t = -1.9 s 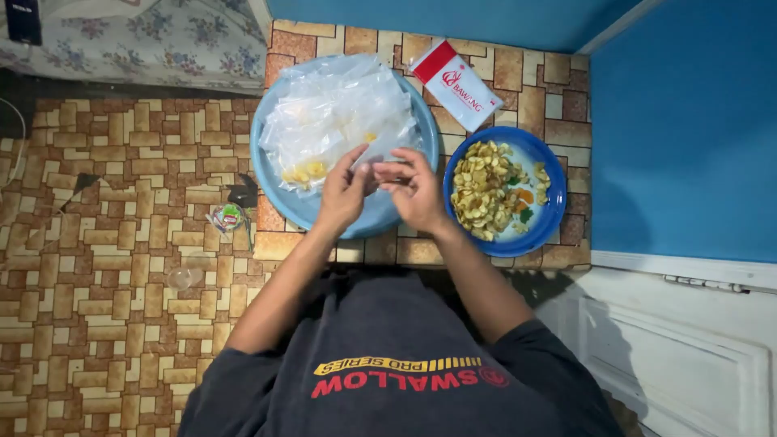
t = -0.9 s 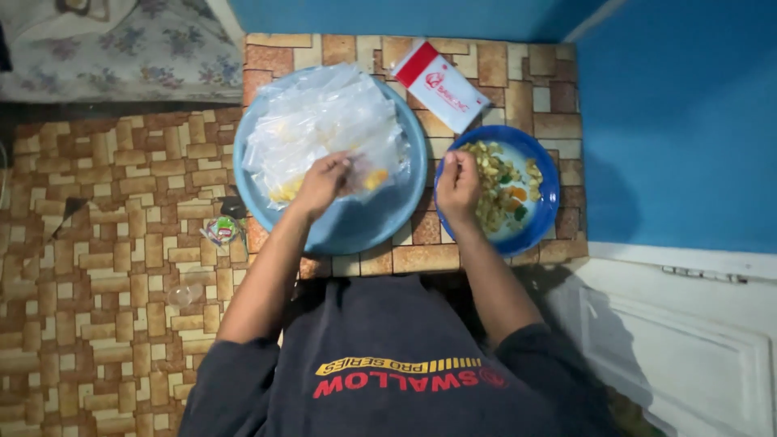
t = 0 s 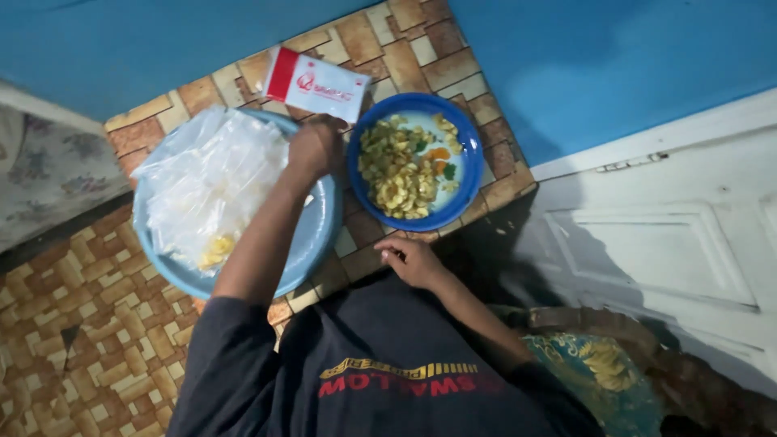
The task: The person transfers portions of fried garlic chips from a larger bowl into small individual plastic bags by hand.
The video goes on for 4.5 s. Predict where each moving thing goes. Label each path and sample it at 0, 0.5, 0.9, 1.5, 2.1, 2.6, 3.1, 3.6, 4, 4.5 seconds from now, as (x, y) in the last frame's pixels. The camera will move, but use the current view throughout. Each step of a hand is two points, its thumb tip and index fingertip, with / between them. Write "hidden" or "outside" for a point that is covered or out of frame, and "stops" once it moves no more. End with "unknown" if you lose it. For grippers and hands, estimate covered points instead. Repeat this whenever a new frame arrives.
small clear plastic bag: hidden hidden hidden (284, 123) (248, 223) (232, 238) (246, 235) (233, 251) (237, 254) (243, 258)
left hand: (340, 137)/(350, 127) (341, 87)/(334, 82) (331, 85)/(329, 82) (245, 111)/(246, 113) (206, 245)/(186, 216) (189, 249)/(184, 241) (253, 258)/(226, 224) (240, 266)/(216, 228) (234, 267)/(210, 233) (244, 268)/(231, 232)
right hand: (385, 250)/(376, 245) (413, 252)/(411, 245) (404, 242)/(403, 234) (375, 225)/(373, 210) (279, 203)/(282, 150) (256, 209)/(259, 177) (247, 228)/(246, 195) (248, 256)/(217, 239) (252, 260)/(248, 252) (259, 250)/(263, 256)

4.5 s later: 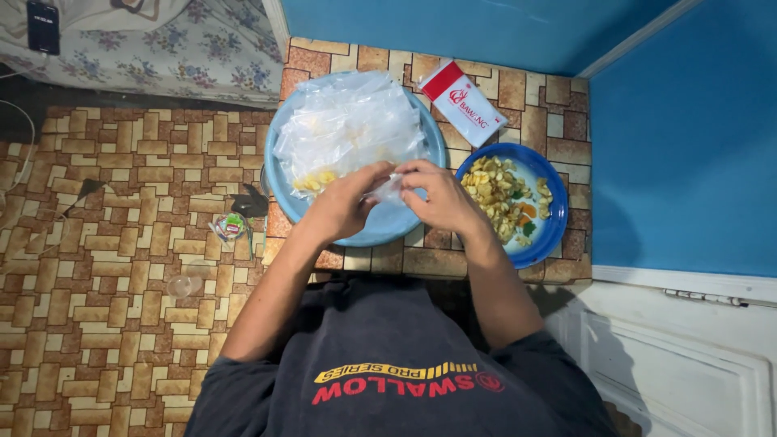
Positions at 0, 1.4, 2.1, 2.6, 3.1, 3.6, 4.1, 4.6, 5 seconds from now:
small clear plastic bag: (386, 191) (410, 201) (414, 203) (411, 197) (426, 195) (424, 206) (399, 225) (389, 203) (382, 200)
right hand: (404, 191)/(402, 198) (424, 198)/(406, 188) (428, 199)/(411, 194) (439, 198)/(430, 197) (449, 194)/(438, 184) (446, 209)/(436, 203) (511, 252)/(508, 240) (528, 231)/(523, 224) (525, 223)/(518, 216)

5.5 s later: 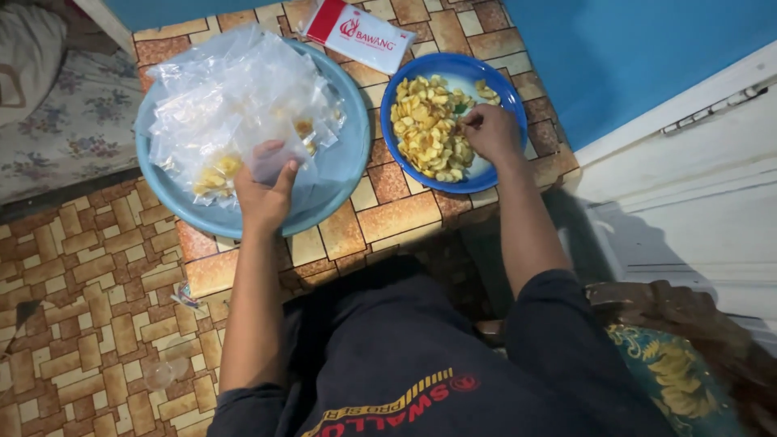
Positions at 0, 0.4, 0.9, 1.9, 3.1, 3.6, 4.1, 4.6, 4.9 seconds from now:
small clear plastic bag: (283, 155) (282, 157) (279, 157) (283, 155) (300, 157) (289, 166) (298, 158) (313, 148) (311, 148)
left hand: (296, 162)/(282, 144) (293, 161)/(280, 146) (291, 160)/(280, 149) (297, 163)/(287, 153) (305, 169)/(293, 159) (302, 169)/(292, 160) (312, 173)/(296, 141) (311, 170)/(305, 156) (311, 173)/(301, 150)
right hand: (467, 128)/(465, 123) (476, 135)/(471, 130) (472, 146)/(467, 139) (466, 142)/(463, 139) (415, 123)/(417, 111) (294, 161)/(295, 167) (310, 172)/(293, 145) (356, 104)/(336, 104) (430, 116)/(417, 118)

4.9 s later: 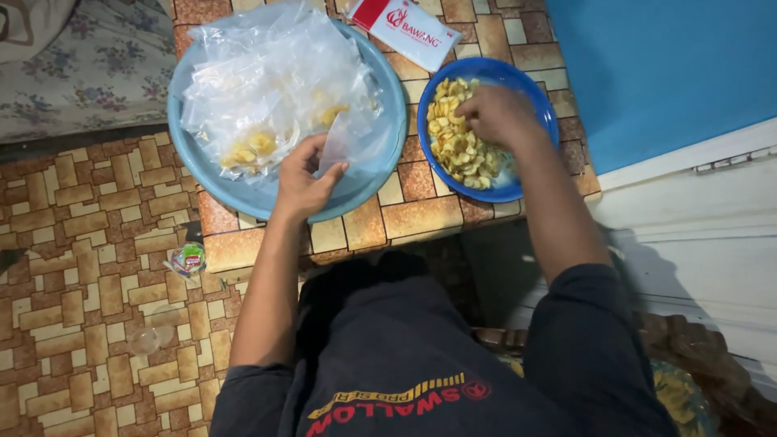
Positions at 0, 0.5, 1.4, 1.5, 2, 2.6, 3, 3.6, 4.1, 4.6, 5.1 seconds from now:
small clear plastic bag: (350, 138) (345, 138) (338, 144) (337, 145) (352, 141) (356, 144) (352, 147) (353, 144) (351, 144) (349, 140) (341, 154)
left hand: (346, 163)/(340, 139) (345, 161)/(337, 138) (340, 157)/(337, 144) (338, 157)/(336, 142) (341, 160)/(338, 142) (340, 167)/(333, 157) (338, 169)/(337, 147) (332, 167)/(336, 142) (330, 167)/(334, 142) (332, 165)/(337, 137) (354, 176)/(338, 154)
right hand: (471, 122)/(457, 122) (467, 130)/(467, 133) (351, 143)/(355, 136) (349, 154)/(348, 138) (374, 146)/(352, 111) (467, 120)/(460, 117) (462, 123)/(464, 124) (418, 98)/(415, 96) (357, 135)/(369, 131) (367, 119)/(329, 107) (333, 147)/(331, 144)

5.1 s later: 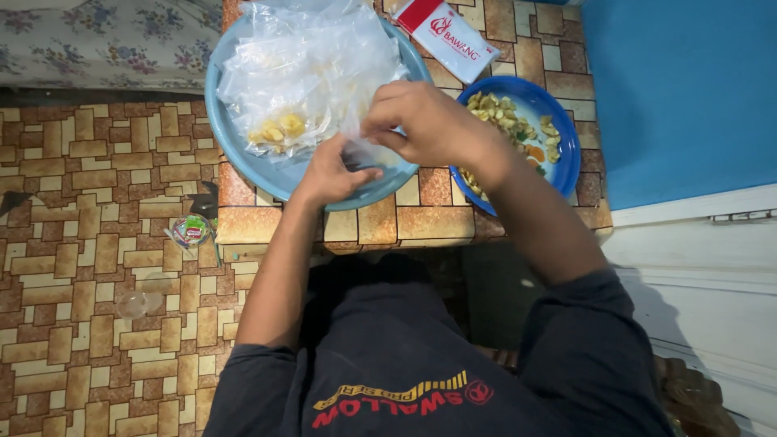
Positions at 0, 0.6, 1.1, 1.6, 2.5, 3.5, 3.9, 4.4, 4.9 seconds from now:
left hand: (380, 172)/(367, 148) (373, 157)/(374, 147) (376, 162)/(374, 151) (375, 158)/(370, 154) (372, 157)/(370, 148) (370, 158)/(373, 141) (355, 141)/(361, 137) (352, 142)/(365, 135) (362, 150)/(366, 144)
right hand: (370, 139)/(369, 136) (386, 137)/(366, 124) (505, 118)/(494, 109) (484, 137)/(483, 131) (488, 138)/(486, 134) (372, 153)/(356, 123) (386, 142)/(360, 117) (412, 131)/(375, 133) (382, 150)/(363, 117)

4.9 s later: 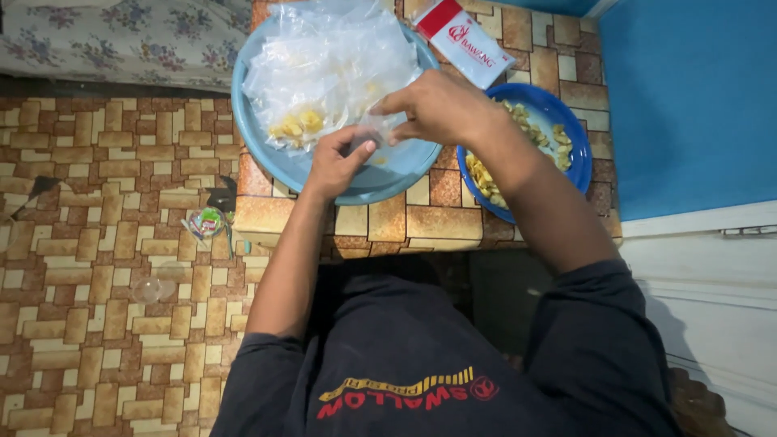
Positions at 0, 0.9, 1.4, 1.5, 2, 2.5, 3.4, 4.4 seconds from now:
small clear plastic bag: (379, 137) (372, 137) (365, 142) (361, 142) (360, 139) (359, 136) (367, 130) (377, 134)
left hand: (374, 143)/(379, 138) (370, 143)/(366, 136) (382, 153)/(375, 131) (378, 147)/(372, 135) (378, 147)/(371, 140) (372, 145)/(367, 130) (379, 149)/(363, 123) (354, 141)/(363, 134)
right hand: (394, 142)/(376, 110) (395, 147)/(367, 116) (387, 148)/(359, 124) (380, 151)/(354, 124) (380, 133)/(352, 113) (374, 125)/(349, 107) (377, 163)/(376, 112) (417, 97)/(409, 64)

